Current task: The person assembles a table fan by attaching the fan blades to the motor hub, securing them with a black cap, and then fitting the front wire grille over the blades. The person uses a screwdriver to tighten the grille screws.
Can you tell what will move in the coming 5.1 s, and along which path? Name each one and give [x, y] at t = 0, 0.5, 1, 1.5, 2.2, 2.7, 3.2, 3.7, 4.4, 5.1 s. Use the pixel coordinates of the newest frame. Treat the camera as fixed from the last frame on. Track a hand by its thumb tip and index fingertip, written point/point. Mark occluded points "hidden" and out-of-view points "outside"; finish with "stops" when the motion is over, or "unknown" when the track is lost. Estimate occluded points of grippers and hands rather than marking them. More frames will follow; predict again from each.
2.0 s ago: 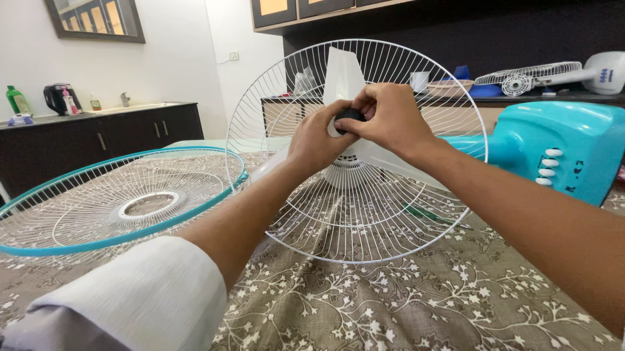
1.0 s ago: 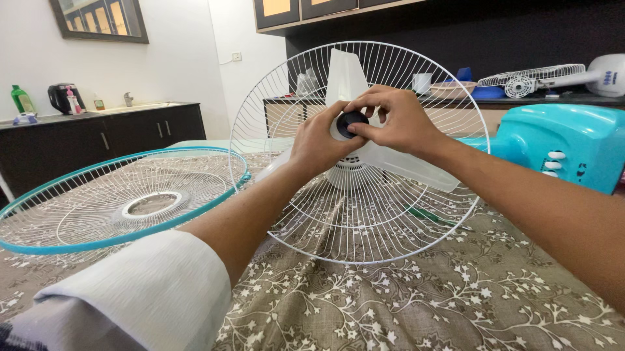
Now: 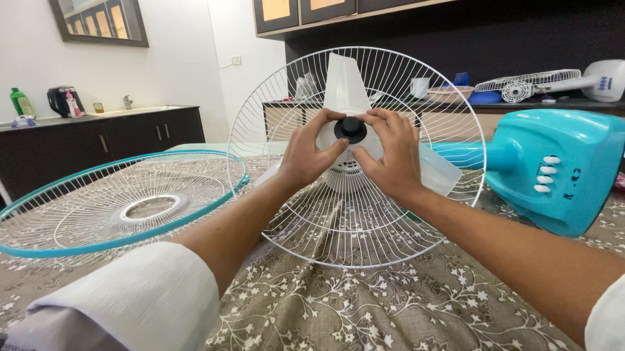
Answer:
left hand: [347, 144]/[344, 123] [352, 145]/[338, 111] [347, 142]/[337, 126] [344, 141]/[346, 121] [350, 143]/[350, 119] [349, 140]/[342, 123] [347, 143]/[350, 125] [348, 135]/[343, 127] [354, 137]/[345, 126] [357, 139]/[356, 121]
right hand: [357, 151]/[359, 118] [353, 148]/[369, 120] [353, 153]/[358, 119] [355, 156]/[367, 125] [348, 155]/[367, 127] [345, 156]/[358, 120] [346, 156]/[366, 126] [345, 154]/[362, 121] [345, 151]/[362, 121] [351, 150]/[365, 123]

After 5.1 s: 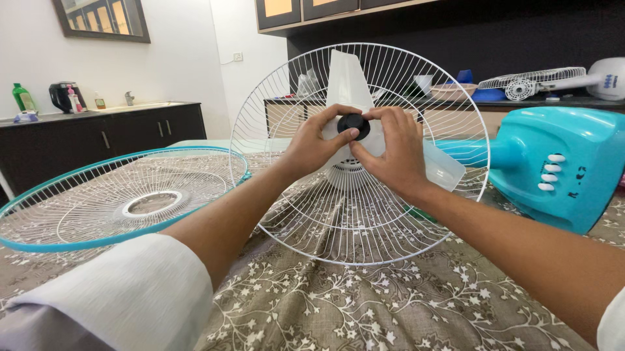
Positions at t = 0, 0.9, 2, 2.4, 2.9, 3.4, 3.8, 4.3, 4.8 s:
left hand: [359, 135]/[358, 117] [362, 141]/[349, 120] [359, 151]/[332, 109] [359, 155]/[339, 109] [370, 149]/[331, 108] [373, 156]/[328, 116] [355, 166]/[335, 110] [335, 168]/[346, 108] [362, 169]/[330, 116]
right hand: [353, 146]/[367, 119] [352, 144]/[366, 121] [336, 129]/[355, 118] [337, 132]/[357, 122] [336, 131]/[365, 114] [333, 125]/[370, 135] [334, 126]/[376, 138] [338, 128]/[372, 134] [332, 126]/[370, 136]

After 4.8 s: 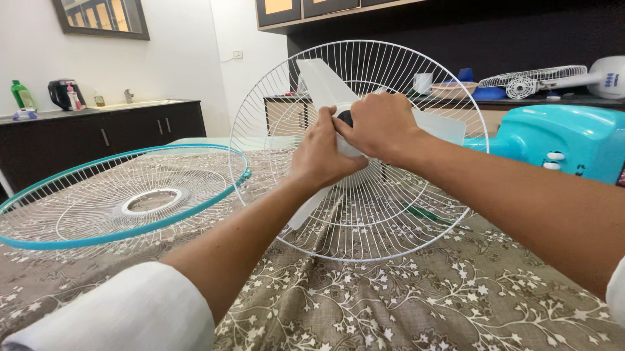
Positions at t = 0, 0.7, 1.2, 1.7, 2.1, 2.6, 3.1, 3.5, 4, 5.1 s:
left hand: [361, 165]/[329, 112] [357, 165]/[332, 109] [337, 168]/[339, 106] [373, 163]/[322, 114] [361, 168]/[324, 113] [354, 169]/[327, 109] [350, 143]/[327, 143] [337, 121]/[331, 96] [336, 146]/[326, 150] [333, 169]/[338, 180]
right hand: [331, 122]/[369, 132] [333, 119]/[371, 134] [334, 121]/[372, 137] [335, 120]/[367, 132] [334, 120]/[361, 133] [336, 122]/[362, 134] [348, 130]/[374, 105] [340, 132]/[349, 111] [328, 131]/[354, 107] [338, 129]/[348, 108]

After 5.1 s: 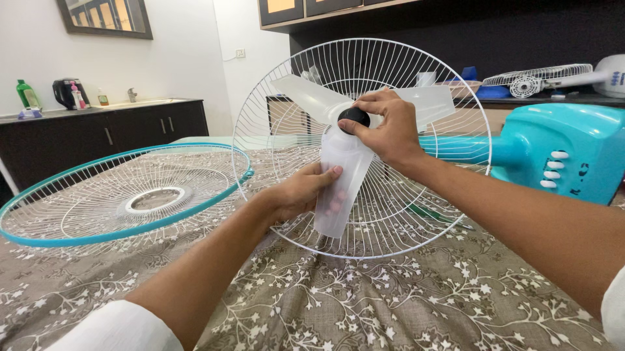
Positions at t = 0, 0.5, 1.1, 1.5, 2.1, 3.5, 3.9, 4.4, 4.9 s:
left hand: [336, 169]/[341, 179] [319, 158]/[321, 172] [320, 158]/[321, 169] [328, 165]/[329, 176] [340, 170]/[339, 177] [324, 162]/[331, 182] [329, 165]/[331, 188] [323, 142]/[311, 166] [322, 147]/[308, 162]
right hand: [342, 128]/[352, 107] [342, 128]/[358, 115] [344, 134]/[352, 113] [344, 133]/[352, 111] [344, 132]/[352, 113] [340, 129]/[349, 112] [339, 153]/[361, 101] [387, 144]/[394, 117] [389, 134]/[395, 126]

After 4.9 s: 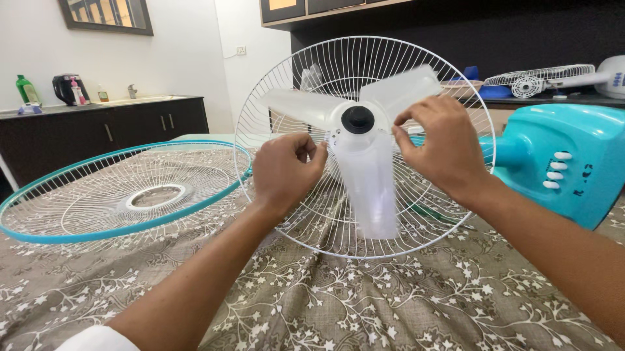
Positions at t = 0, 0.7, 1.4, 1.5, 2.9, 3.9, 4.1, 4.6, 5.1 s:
turquoise-rimmed front wire grille: [145, 191] [145, 191] [145, 191] [145, 191] [145, 191] [145, 192] [141, 192] [129, 170] [164, 105]
left hand: [324, 146]/[310, 161] [292, 148]/[282, 160] [251, 168]/[256, 166] [255, 165]/[259, 157] [268, 182]/[266, 169] [235, 179]/[231, 161] [246, 199]/[228, 203] [205, 169]/[204, 158] [233, 121]/[224, 106]
right hand: [392, 133]/[398, 125] [424, 126]/[415, 114] [486, 146]/[493, 121] [487, 146]/[495, 123] [559, 158]/[621, 152] [447, 151]/[459, 132] [411, 170]/[414, 158] [408, 173]/[409, 162] [404, 176]/[405, 167]

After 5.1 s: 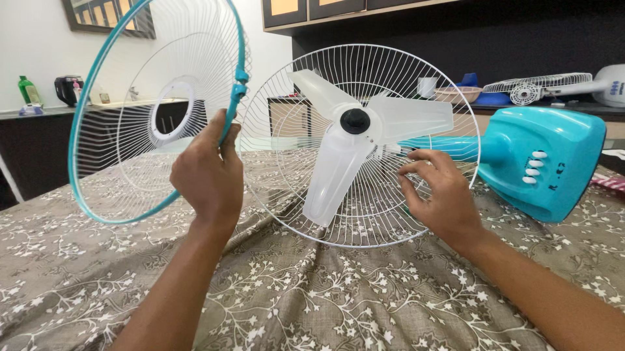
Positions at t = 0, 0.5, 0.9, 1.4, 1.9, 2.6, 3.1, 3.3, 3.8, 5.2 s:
turquoise-rimmed front wire grille: [164, 110] [262, 41] [293, 26] [314, 37] [365, 93] [362, 128] [362, 128] [367, 120] [363, 134] [359, 135]
left hand: [233, 126]/[223, 111] [300, 65]/[292, 28] [256, 12]/outside [159, 69]/[164, 66] [244, 138]/[255, 130] [236, 150]/[253, 170] [239, 159]/[247, 162] [242, 160]/[248, 161] [240, 171]/[247, 181] [245, 178]/[246, 178]
right hand: [402, 182]/[403, 172] [404, 176]/[407, 158] [431, 117]/[449, 95] [478, 76]/[434, 96] [474, 115]/[470, 117] [474, 127]/[475, 132] [474, 130]/[472, 133] [484, 128]/[483, 124] [468, 137]/[496, 141] [457, 130]/[484, 141]

